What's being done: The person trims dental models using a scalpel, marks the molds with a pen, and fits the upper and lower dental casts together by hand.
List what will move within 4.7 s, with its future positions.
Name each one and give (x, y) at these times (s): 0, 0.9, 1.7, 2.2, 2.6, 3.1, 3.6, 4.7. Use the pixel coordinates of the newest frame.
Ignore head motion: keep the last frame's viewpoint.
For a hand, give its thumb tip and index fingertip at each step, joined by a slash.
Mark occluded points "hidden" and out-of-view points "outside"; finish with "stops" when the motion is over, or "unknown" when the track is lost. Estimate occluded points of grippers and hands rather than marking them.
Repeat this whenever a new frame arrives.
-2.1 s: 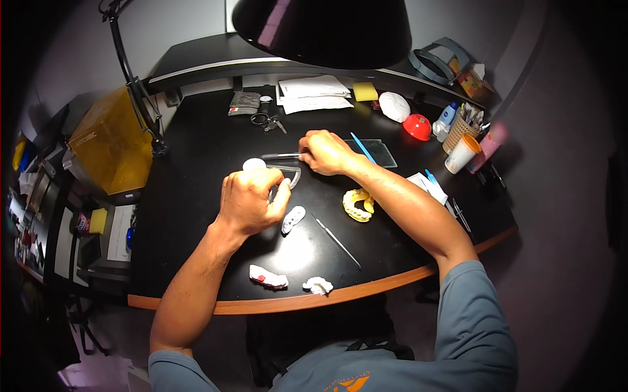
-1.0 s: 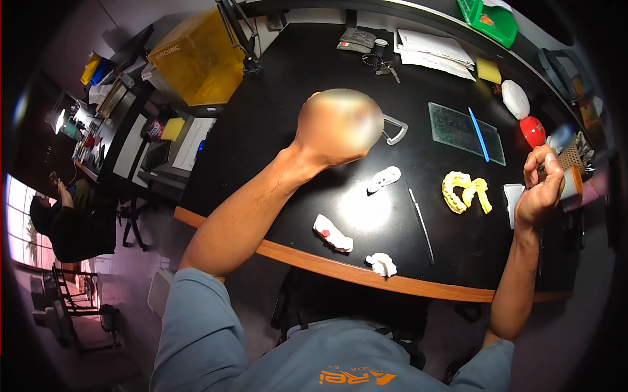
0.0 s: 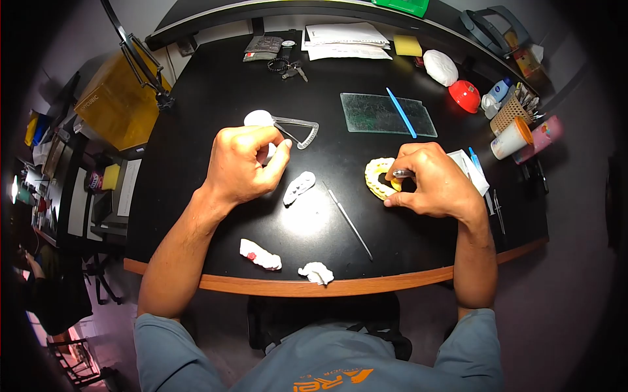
black pen with clear end: (403, 173) (376, 205) (389, 176) (430, 174) (421, 167) (416, 194) (407, 218) (406, 214)
yellow full-arch dental cast: (379, 177) (333, 166) (327, 164) (321, 146) (315, 145) (325, 164) (326, 185) (326, 191)
small yellow dental mold piece: (394, 181) (347, 189) (347, 162) (404, 173) (404, 173) hidden hidden hidden
left hand: (284, 143)/(276, 150) (332, 189)/(334, 145) (322, 190)/(328, 129) (320, 174)/(309, 130) (318, 162)/(308, 135) (327, 184)/(330, 131) (319, 205)/(341, 148) (326, 210)/(340, 163)
right hand: (388, 201)/(394, 177) (354, 199)/(352, 184) (358, 174)/(342, 160) (442, 149)/(400, 143) (446, 164)/(397, 138) (376, 173)/(384, 163) (363, 203)/(368, 194) (351, 202)/(362, 189)

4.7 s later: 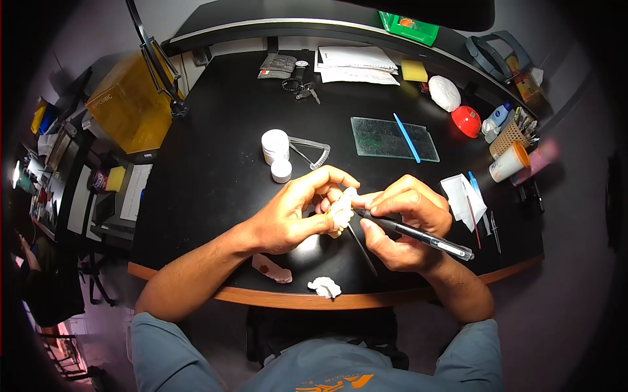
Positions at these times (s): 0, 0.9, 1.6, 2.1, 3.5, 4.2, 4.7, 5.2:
black pen with clear end: (413, 233) (428, 233) (425, 221) (412, 220) (418, 234) (410, 246) stops
yellow full-arch dental cast: (341, 211) (353, 198) (354, 194) (351, 175) (345, 202) (347, 205) (345, 211) (344, 212)
left hand: (339, 228)/(353, 185) (345, 217)/(354, 163) (339, 207)/(352, 154) (344, 210)/(343, 146) (338, 236)/(360, 179) (336, 233)/(355, 185) (330, 234)/(357, 192) (326, 234)/(358, 193)
right hand: (364, 222)/(375, 211) (381, 213)/(397, 203) (383, 197)/(396, 186) (375, 195)/(387, 185) (370, 233)/(378, 228) (364, 235)/(365, 229) (360, 240)/(361, 231) (360, 240)/(361, 232)

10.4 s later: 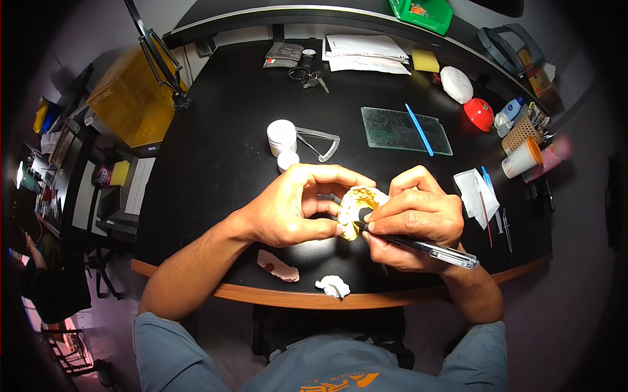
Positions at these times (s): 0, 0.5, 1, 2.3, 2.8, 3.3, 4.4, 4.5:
black pen with clear end: (420, 245) (420, 246) (419, 245) (416, 224) (419, 224) (411, 196) (387, 196) (387, 197)
yellow full-arch dental cast: (355, 206) (355, 206) (356, 206) (352, 174) (367, 172) stops
left hand: (340, 231)/(369, 185) (340, 232)/(370, 184) (342, 232)/(370, 184) (344, 207)/(353, 152) (342, 201)/(349, 142) (318, 165)/(326, 157) (305, 222)/(343, 180) (302, 225)/(343, 181)
right hand: (373, 233)/(375, 225) (374, 234)/(375, 227) (373, 233)/(375, 228) (382, 192)/(388, 165) (391, 180)/(398, 160) (388, 172)/(392, 159) (394, 183)/(397, 176) (393, 182)/(396, 173)

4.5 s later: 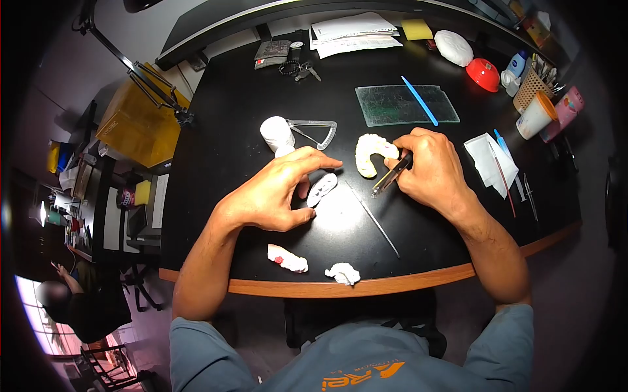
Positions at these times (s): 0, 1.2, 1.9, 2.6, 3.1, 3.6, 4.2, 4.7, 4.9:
black pen with clear end: (391, 175) (349, 279) (423, 170) (407, 221) (412, 229) (420, 239) stops
white partial dental cast with red spot: (286, 259) (293, 248) (347, 162) (351, 161) (351, 184) (356, 191) stops
left hand: (305, 215)/(340, 166) (305, 161)/(315, 158) (335, 188)/(341, 146) (339, 187)/(339, 135) (341, 196)/(350, 146) (344, 205)/(355, 150) stops
right hand: (395, 159)/(398, 149) (313, 257)/(308, 248) (365, 158)/(361, 170) (365, 195)/(376, 187) (366, 204)/(375, 198) (369, 212)/(388, 210) stops

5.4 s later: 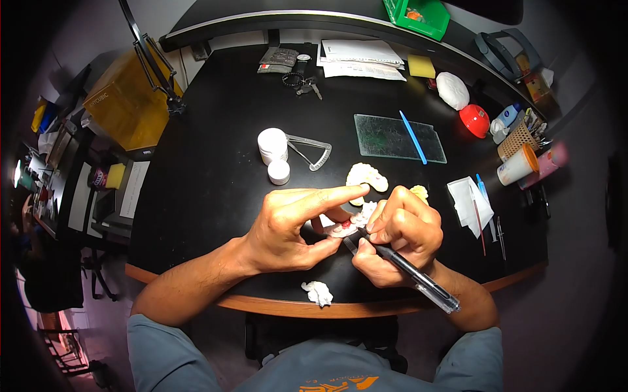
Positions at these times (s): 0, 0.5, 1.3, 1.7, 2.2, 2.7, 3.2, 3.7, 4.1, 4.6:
black pen with clear end: (408, 269) (410, 270) (410, 270) (410, 273) (420, 260) (402, 254) (400, 248) (395, 208) (398, 195) hidden
white partial dental cast with red spot: (351, 221) (352, 222) (352, 224) (352, 224) (344, 203) (308, 176) (315, 182) (316, 186) (316, 186) hidden
left hand: (338, 235)/(364, 185) (337, 235)/(365, 187) (338, 236)/(365, 188) (337, 237)/(364, 190) (331, 215)/(348, 169) (306, 184)/(316, 159) (308, 187)/(320, 170) (280, 165)/(301, 148) (256, 137)/(268, 129) (330, 244)/(327, 149)
right hand: (362, 242)/(383, 241) (363, 242)/(386, 241) (365, 241)/(386, 241) (366, 241)/(388, 242) (378, 231)/(392, 230) (371, 222)/(384, 222) (371, 214)/(382, 212) (392, 175)/(390, 175) (395, 172)/(395, 168) (351, 205)/(354, 195)

